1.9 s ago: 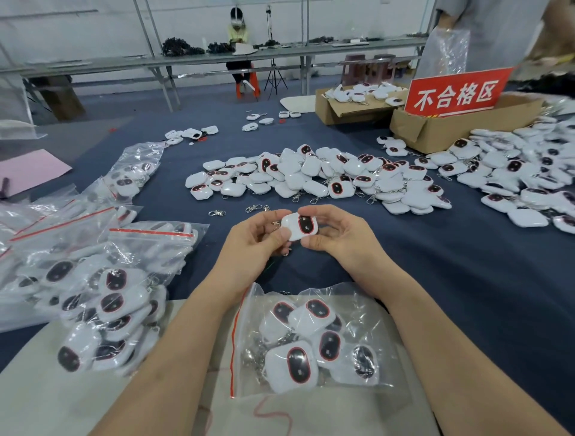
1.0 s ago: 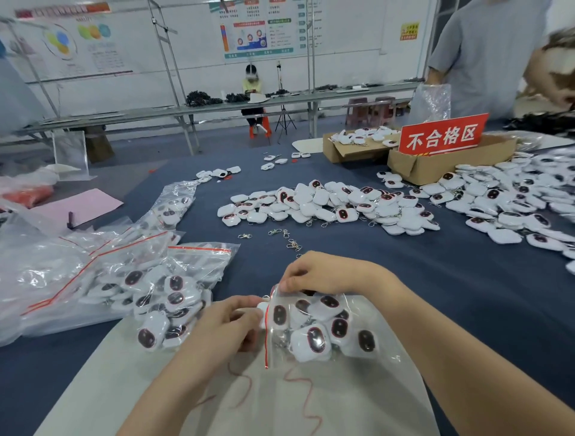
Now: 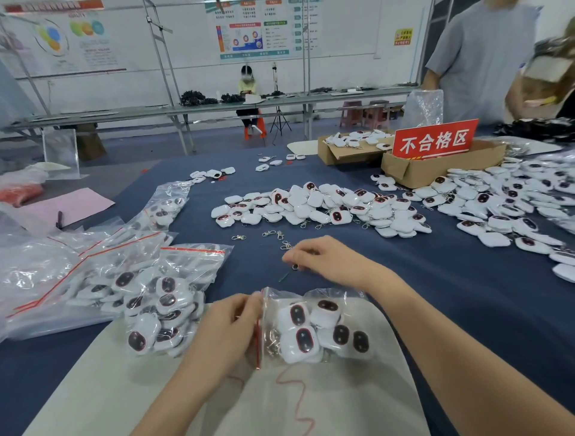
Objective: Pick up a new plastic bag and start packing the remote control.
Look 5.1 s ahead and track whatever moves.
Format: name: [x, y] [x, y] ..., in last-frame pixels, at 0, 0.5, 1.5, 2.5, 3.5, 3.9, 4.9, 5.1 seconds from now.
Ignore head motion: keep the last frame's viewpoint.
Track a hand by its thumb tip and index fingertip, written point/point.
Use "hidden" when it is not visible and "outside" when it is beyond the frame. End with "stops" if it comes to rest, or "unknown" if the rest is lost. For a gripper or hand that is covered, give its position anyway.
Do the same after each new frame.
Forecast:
white key fob remote: [341, 217] [341, 217] [300, 225] [303, 232] stops
left hand: [258, 291]/[263, 318] [261, 235]/[269, 235] [269, 231]/[281, 232] [300, 239]/[304, 241] [302, 242]/[308, 240] [306, 251]/[307, 240] [306, 244]/[307, 238] [303, 237]/[305, 233]
right hand: [285, 253]/[284, 262] [346, 227]/[343, 218] [308, 232]/[307, 235] [315, 229]/[308, 221] [308, 238]/[302, 229] [309, 239]/[303, 232] [315, 238]/[307, 235] [313, 243]/[305, 233]

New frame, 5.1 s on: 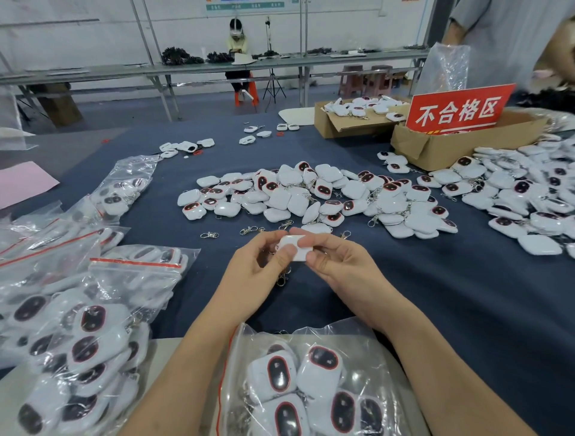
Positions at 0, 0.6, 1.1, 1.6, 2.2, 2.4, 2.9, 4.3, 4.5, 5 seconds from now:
white key fob remote: [295, 247] [294, 251] [288, 249] [294, 250] [291, 247] [291, 251] [292, 249] [298, 250] [258, 234] [220, 352]
left hand: [291, 243]/[295, 235] [293, 256]/[292, 251] [277, 236]/[294, 232] [283, 237]/[300, 242] [291, 250]/[293, 232] [288, 253]/[290, 238] [281, 246]/[290, 235] [281, 257]/[287, 248] [241, 242]/[245, 231] [202, 359]/[207, 341]
right hand: [304, 253]/[294, 241] [305, 253]/[306, 244] [296, 249]/[290, 236] [300, 252]/[303, 249] [294, 243]/[293, 236] [294, 246]/[294, 242] [291, 246]/[290, 247] [308, 243]/[307, 245] [297, 239]/[294, 238] [236, 329]/[243, 333]

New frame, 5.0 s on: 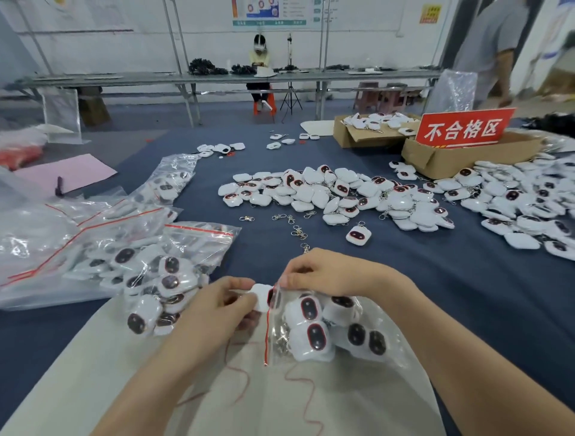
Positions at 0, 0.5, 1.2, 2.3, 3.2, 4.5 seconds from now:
white key fob remote: [263, 298] [266, 293] [284, 292] [317, 304] stops
white key fob remote: [358, 236] [358, 236] [358, 236] [356, 238] [311, 222] [313, 225]
left hand: [252, 300]/[254, 288] [254, 295]/[257, 290] [269, 292]/[278, 292] [280, 217]/[288, 217] [304, 219]/[315, 216] [309, 222]/[319, 216]
right hand: [278, 279]/[280, 286] [281, 268]/[277, 274] [280, 267]/[273, 274] [341, 236]/[343, 223] [316, 222]/[314, 221] [316, 223]/[314, 223]

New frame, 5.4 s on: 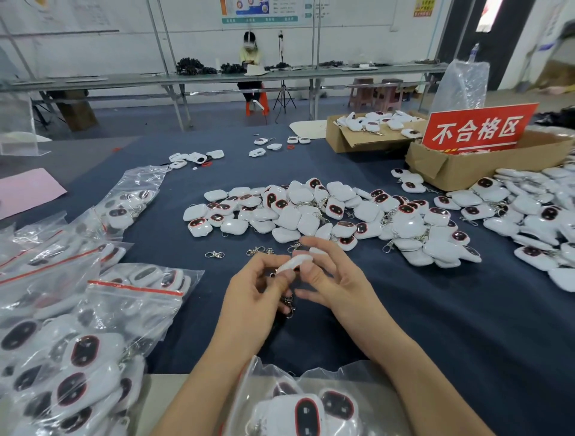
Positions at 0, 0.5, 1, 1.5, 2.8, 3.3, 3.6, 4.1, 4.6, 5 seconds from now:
clear zip bag with red seal, holding remotes: [310, 405] [310, 405] [310, 405] [310, 405] [310, 405] [310, 405] [310, 405] [310, 405] [310, 405] [323, 395]
white key fob remote: [293, 263] [294, 269] [297, 269] [286, 269] [300, 269] [301, 268] [298, 266] [297, 266] [231, 253] [196, 425]
left hand: [290, 271]/[296, 266] [289, 275]/[295, 267] [291, 267]/[300, 265] [269, 256]/[288, 259] [290, 274]/[298, 253] [286, 276]/[294, 251] [286, 283]/[295, 254] [293, 274]/[296, 252] [224, 242]/[240, 255] [177, 431]/[214, 420]
right hand: [304, 262]/[298, 250] [307, 263]/[294, 259] [307, 269]/[298, 263] [292, 276]/[288, 263] [301, 276]/[302, 251] [302, 281]/[305, 276] [313, 283]/[308, 291] [312, 282]/[300, 298] [300, 275]/[287, 270] [248, 363]/[253, 376]

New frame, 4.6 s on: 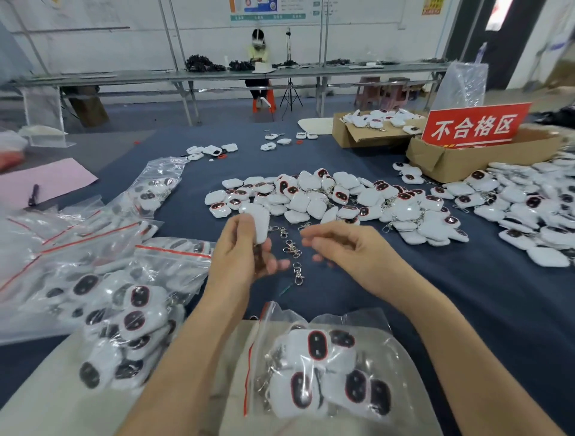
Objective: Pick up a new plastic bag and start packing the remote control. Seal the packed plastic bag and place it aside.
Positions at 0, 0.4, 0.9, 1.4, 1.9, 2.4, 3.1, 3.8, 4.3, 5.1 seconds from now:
clear zip bag with red seal, holding remotes: [323, 364] [328, 353] [329, 341] [309, 281] [315, 286] [318, 307] [303, 297] [300, 308] [302, 312] [301, 322]
white key fob remote: [255, 222] [231, 348] [274, 355] hidden hidden hidden hidden hidden hidden hidden
left hand: [249, 214]/[262, 225] [213, 356]/[246, 340] [250, 366]/[259, 311] [259, 301]/[263, 292] [283, 264]/[286, 271] [269, 299]/[279, 300] [253, 247]/[270, 259] [254, 250]/[270, 263] [258, 249]/[272, 262] [291, 262]/[294, 264]
right hand: [311, 241]/[301, 235] [270, 306]/[272, 320] [273, 286]/[275, 296] [327, 222]/[324, 230] [393, 236]/[366, 241] [379, 263]/[362, 266] [347, 235]/[335, 236] [334, 243]/[318, 253] [328, 245]/[310, 255] [299, 265]/[292, 265]

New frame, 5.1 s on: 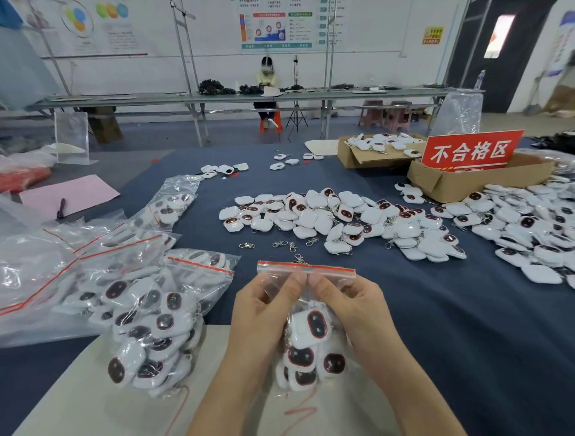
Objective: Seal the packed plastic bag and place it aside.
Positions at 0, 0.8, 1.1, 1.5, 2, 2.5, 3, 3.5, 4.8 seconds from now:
clear zip bag with red seal, holding remotes: [309, 330] [311, 330] [311, 332] [312, 331] [313, 331] [315, 329] [314, 342] [318, 356] [308, 358]
left hand: [303, 271]/[305, 274] [299, 273]/[307, 278] [297, 272]/[304, 278] [292, 266]/[298, 279] [277, 263]/[289, 278] [287, 265]/[294, 266] [275, 270]/[289, 269] [273, 276]/[287, 298] [268, 279]/[289, 290]
right hand: [310, 273]/[303, 274] [314, 274]/[306, 277] [312, 272]/[302, 281] [314, 269]/[304, 281] [314, 270]/[305, 280] [325, 265]/[329, 253] [290, 276]/[294, 280] [300, 292]/[301, 293] [344, 316]/[390, 326]

